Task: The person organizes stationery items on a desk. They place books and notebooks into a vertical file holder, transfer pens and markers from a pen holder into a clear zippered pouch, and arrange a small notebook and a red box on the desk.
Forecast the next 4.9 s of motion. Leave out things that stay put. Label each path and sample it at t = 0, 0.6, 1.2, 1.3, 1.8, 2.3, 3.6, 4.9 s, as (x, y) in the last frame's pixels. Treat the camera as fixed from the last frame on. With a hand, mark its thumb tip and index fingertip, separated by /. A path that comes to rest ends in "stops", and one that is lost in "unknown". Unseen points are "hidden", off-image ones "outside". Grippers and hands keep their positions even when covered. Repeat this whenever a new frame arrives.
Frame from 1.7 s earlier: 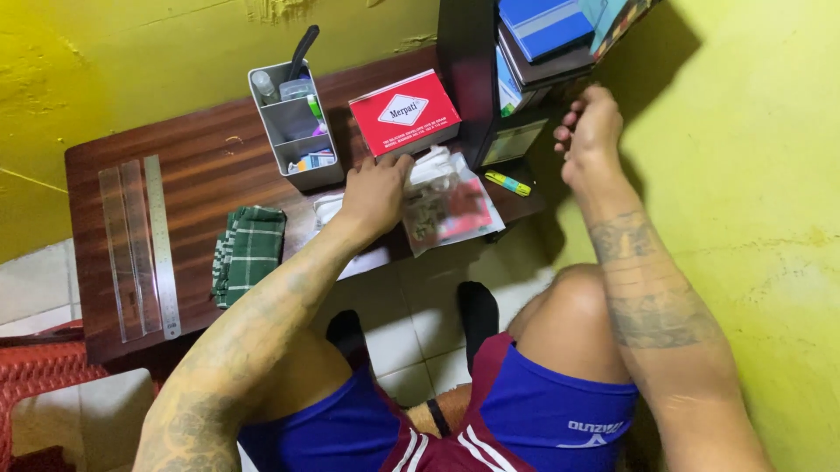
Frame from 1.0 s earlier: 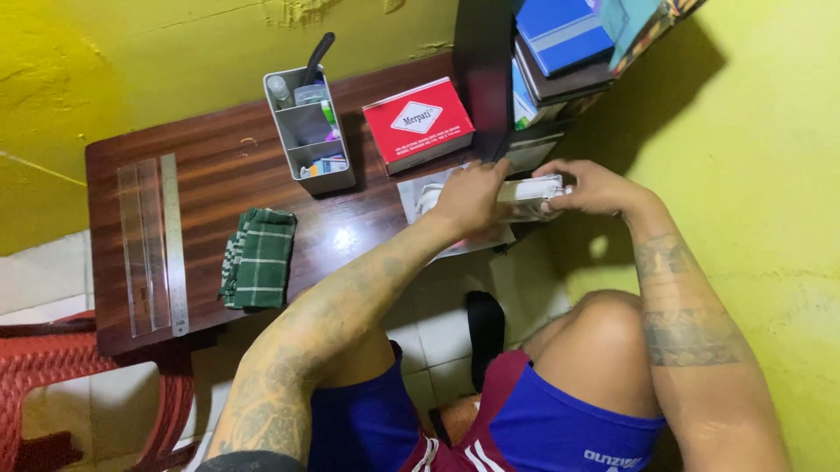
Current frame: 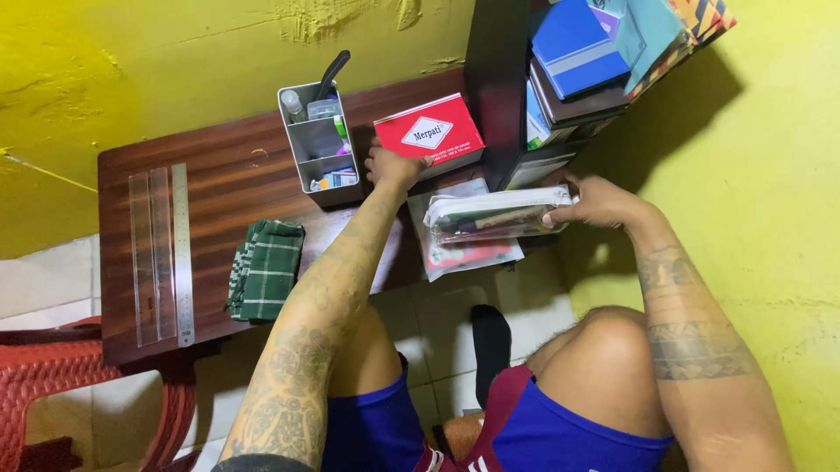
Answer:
clear zippered pencil pouch: (500, 215) (494, 234) (435, 205) (429, 198) (394, 187) (355, 170) (334, 144) (327, 151)
grey compartment pen holder: (320, 143) (320, 143) (322, 146) (326, 155) (329, 213) (335, 234) stops
red Merpati box: (428, 136) (420, 144) (346, 172) (346, 172) (346, 172) (346, 172) (346, 172) (405, 146)
left hand: (431, 162)/(382, 150) (442, 163)/(403, 141) (338, 199)/(345, 194) (338, 209)/(345, 205) (328, 288)/(334, 252) (340, 230)/(309, 184) (338, 214)/(316, 167) (341, 233)/(305, 186)
right hand: (544, 225)/(550, 184) (542, 217)/(536, 193) (484, 185)/(482, 163) (477, 171)/(477, 148) (420, 131)/(438, 112) (347, 130)/(382, 96) (357, 188)/(376, 116) (422, 189)/(446, 144)

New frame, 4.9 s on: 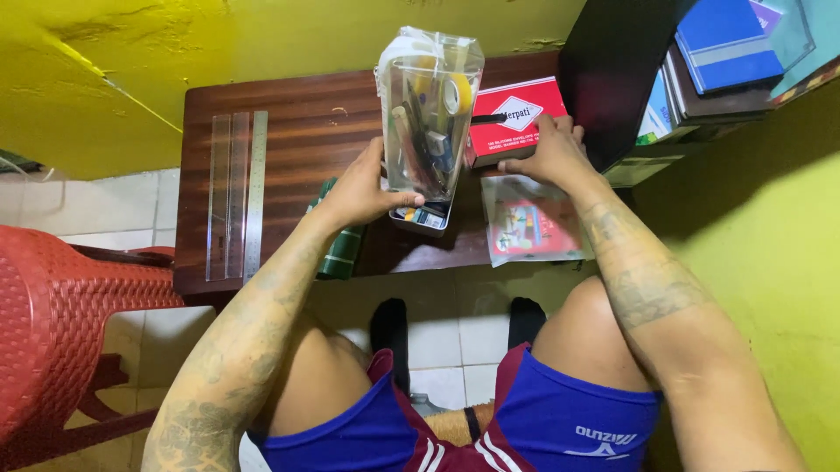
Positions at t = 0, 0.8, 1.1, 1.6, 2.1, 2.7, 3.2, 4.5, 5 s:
clear zippered pencil pouch: (428, 115) (417, 118) (409, 117) (407, 116) (401, 117) (402, 115) (401, 115) (546, 147) (664, 181)
grey compartment pen holder: (424, 199) (410, 197) (410, 190) (408, 190) (403, 190) (406, 189) (402, 191) (514, 230) (598, 243)
red Merpati box: (516, 121) (507, 119) (497, 125) (496, 131) (491, 131) (490, 133) (494, 118) (693, 249) (729, 303)
left hand: (428, 201)/(397, 148) (374, 195)/(373, 198) (370, 187)/(369, 184) (382, 206)/(377, 205) (367, 194)/(369, 198) (374, 200)/(372, 204) (378, 211)/(379, 205) (477, 210)/(471, 224) (556, 226)/(550, 232)
right hand: (504, 170)/(535, 128) (474, 151)/(551, 101) (481, 157)/(548, 100) (497, 144)/(570, 119) (510, 138)/(537, 131) (508, 131)/(521, 134) (507, 118)/(520, 115) (675, 211)/(686, 185) (710, 270)/(725, 244)

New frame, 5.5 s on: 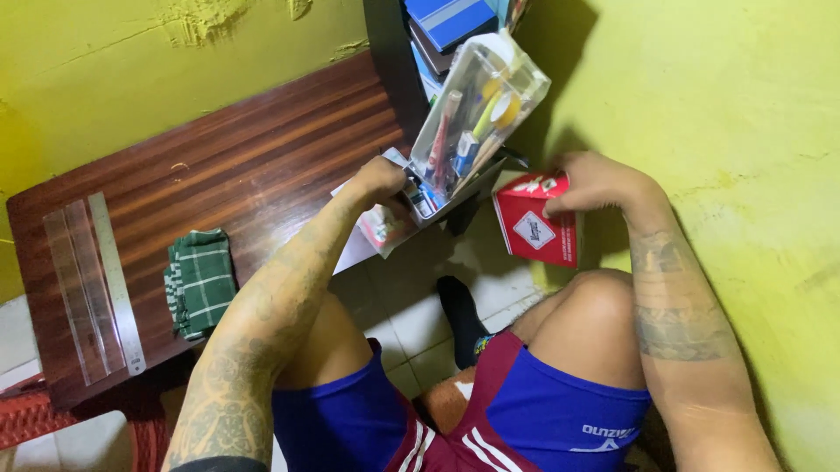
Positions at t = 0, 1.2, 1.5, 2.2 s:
clear zippered pencil pouch: (478, 121) (497, 104) stops
red Merpati box: (537, 219) (405, 226) (358, 173) (363, 104)
left hand: (427, 182)/(411, 190) (363, 240)/(404, 178) (331, 196)/(346, 171) (378, 82)/(355, 102)
right hand: (538, 214)/(553, 184) (426, 229)/(421, 191) (375, 145)/(384, 107) (391, 132)/(387, 120)

